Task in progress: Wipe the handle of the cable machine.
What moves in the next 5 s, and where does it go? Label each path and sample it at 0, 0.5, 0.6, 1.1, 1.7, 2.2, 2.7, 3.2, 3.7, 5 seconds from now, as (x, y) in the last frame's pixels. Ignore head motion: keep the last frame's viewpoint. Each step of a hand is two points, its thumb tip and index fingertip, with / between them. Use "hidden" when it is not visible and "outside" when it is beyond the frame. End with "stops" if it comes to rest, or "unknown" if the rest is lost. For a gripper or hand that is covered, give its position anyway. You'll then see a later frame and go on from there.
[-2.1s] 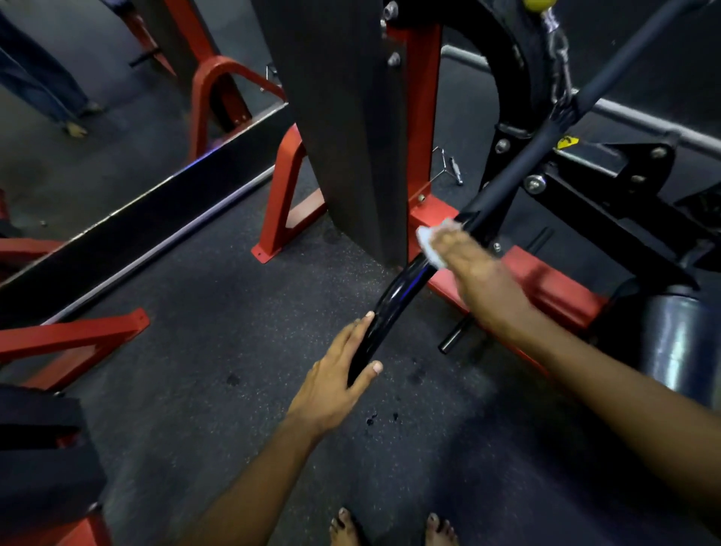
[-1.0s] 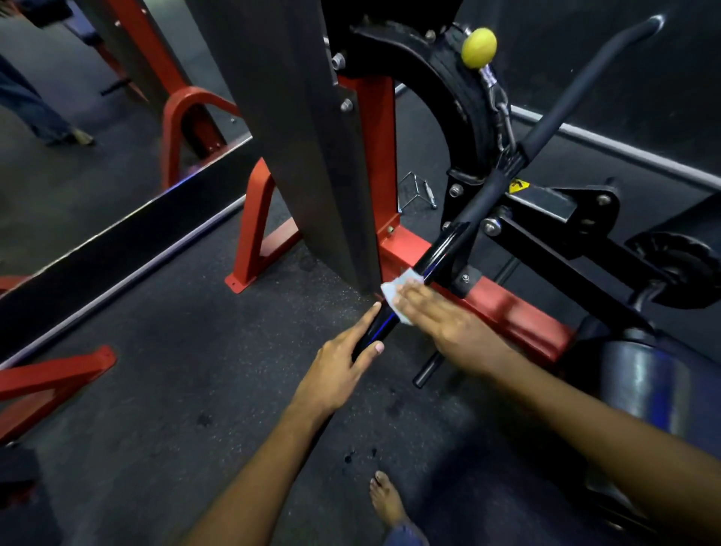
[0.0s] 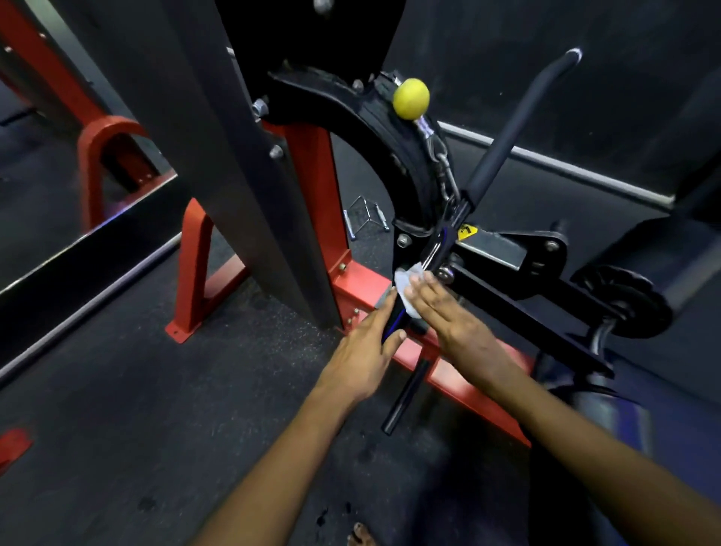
white wet wipe: (408, 286) (437, 282) (450, 263) (450, 258) (401, 346) (399, 342) (392, 362) (374, 392) (314, 502) (338, 503)
left hand: (403, 329)/(396, 282) (402, 330)/(397, 286) (400, 333)/(395, 288) (386, 358)/(383, 310) (367, 389)/(364, 341) (348, 418)/(343, 367) (307, 503)/(295, 452) (300, 511)/(290, 464) outside/(267, 503) outside
right hand: (438, 315)/(411, 285) (436, 289)/(417, 275) (447, 275)/(447, 252) (448, 270)/(444, 252) (417, 351)/(412, 345) (408, 352)/(399, 344) (393, 373)/(383, 364) (373, 404)/(365, 394) (319, 514)/(300, 506) (349, 522)/(346, 488)

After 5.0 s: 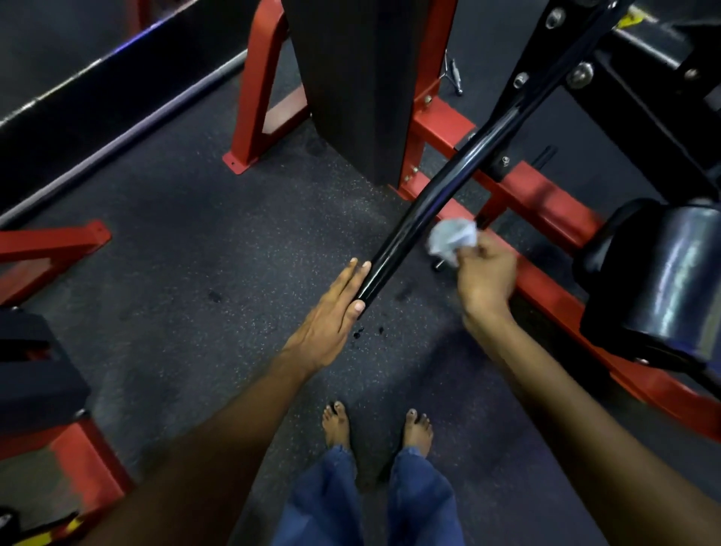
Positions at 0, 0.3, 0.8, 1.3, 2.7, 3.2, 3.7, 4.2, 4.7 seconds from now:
white wet wipe: (451, 240) (414, 207) (497, 116) (549, 63) outside outside outside outside outside
left hand: (365, 300)/(367, 261) (364, 300)/(362, 260) (474, 193)/(460, 148) (510, 144)/(515, 100) (577, 72)/(588, 8) (569, 79)/(579, 18) outside outside outside
right hand: (460, 251)/(458, 232) (446, 218)/(418, 198) (515, 135)/(495, 118) (574, 71)/(539, 53) outside outside outside outside outside

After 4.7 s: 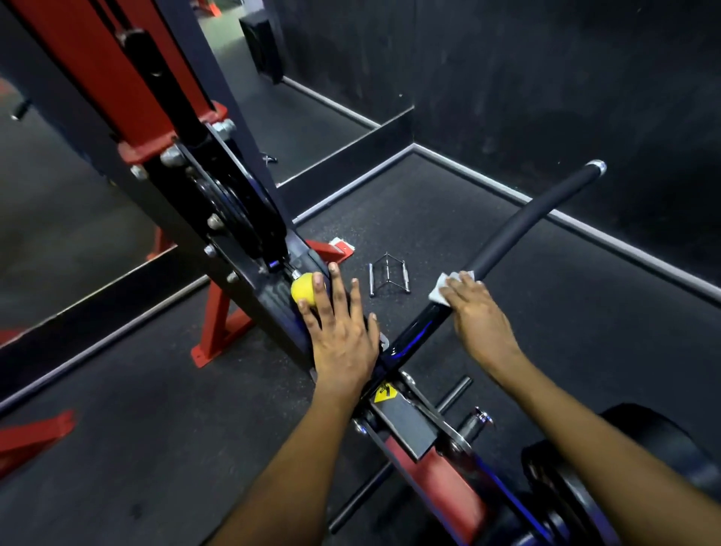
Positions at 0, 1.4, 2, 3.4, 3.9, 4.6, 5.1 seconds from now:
white wet wipe: (446, 287) (484, 262) (434, 304) (491, 243) (500, 238) (544, 201) (551, 197)
left hand: (367, 312)/(345, 279) (362, 321)/(347, 279) (362, 322)/(347, 283) (450, 297)/(436, 259) (486, 283)/(486, 248) (478, 283)/(480, 250) (478, 282)/(480, 249)
right hand: (458, 304)/(448, 290) (493, 284)/(478, 260) (458, 323)/(432, 302) (499, 257)/(480, 237) (521, 260)/(496, 243) (555, 219)/(540, 198) (542, 213)/(533, 213)

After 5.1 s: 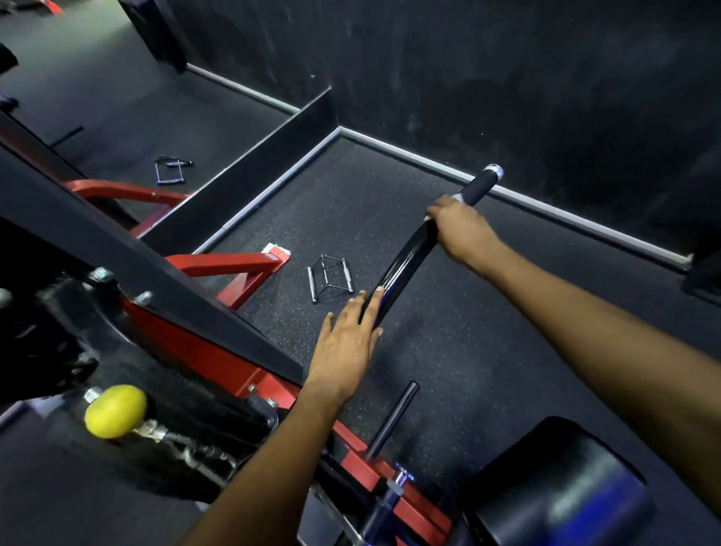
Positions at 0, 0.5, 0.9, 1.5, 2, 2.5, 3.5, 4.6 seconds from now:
white wet wipe: (448, 203) (437, 217) (471, 188) (475, 177) (475, 195) (482, 203) (488, 199) (432, 261)
left hand: (376, 321)/(373, 280) (400, 290)/(385, 243) (418, 263)/(409, 221) (421, 259)/(410, 221) (420, 257)/(410, 217) (420, 256)/(408, 217) (423, 261)/(411, 223) (404, 285)/(395, 247)
right hand: (442, 223)/(433, 222) (429, 236)/(419, 215) (462, 202)/(458, 183) (470, 200)/(456, 190) (479, 213)/(467, 207) (491, 213)/(490, 197) (495, 197)/(484, 186) (437, 256)/(428, 246)

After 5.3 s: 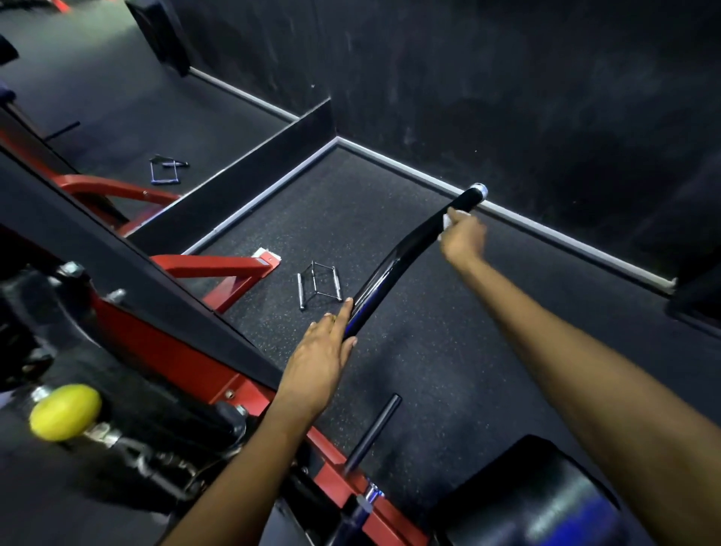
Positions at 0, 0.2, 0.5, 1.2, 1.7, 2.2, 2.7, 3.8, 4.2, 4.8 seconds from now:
white wet wipe: (451, 221) (425, 239) (432, 255) (405, 286) (382, 316) (326, 392) (307, 354) (295, 432) (264, 470) outside
left hand: (354, 334)/(344, 293) (353, 337)/(343, 296) (338, 358)/(330, 318) (317, 383)/(309, 340) (297, 414)/(290, 367) (263, 453)/(264, 397) (250, 472)/(213, 415) (241, 467)/(216, 414) (237, 470)/(209, 418) outside
right hand: (447, 220)/(446, 218) (425, 266)/(419, 238) (428, 269)/(424, 254) (410, 298)/(399, 283) (382, 329)/(372, 313) (339, 398)/(321, 387) (329, 370)/(314, 344) (307, 440)/(286, 426) (265, 485)/(247, 479) outside

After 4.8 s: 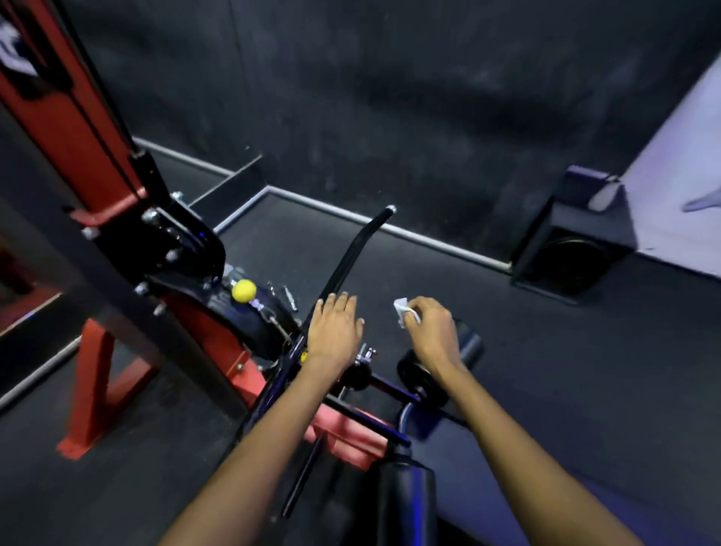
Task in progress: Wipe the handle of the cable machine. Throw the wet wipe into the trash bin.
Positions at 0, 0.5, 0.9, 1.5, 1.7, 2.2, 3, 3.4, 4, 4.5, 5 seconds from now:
white wet wipe: (404, 312) (619, 478) outside hidden hidden hidden hidden hidden hidden hidden hidden
left hand: (359, 315)/(351, 287) (520, 450)/(510, 395) outside unknown
right hand: (409, 314)/(404, 314) (634, 498)/(620, 489) outside unknown

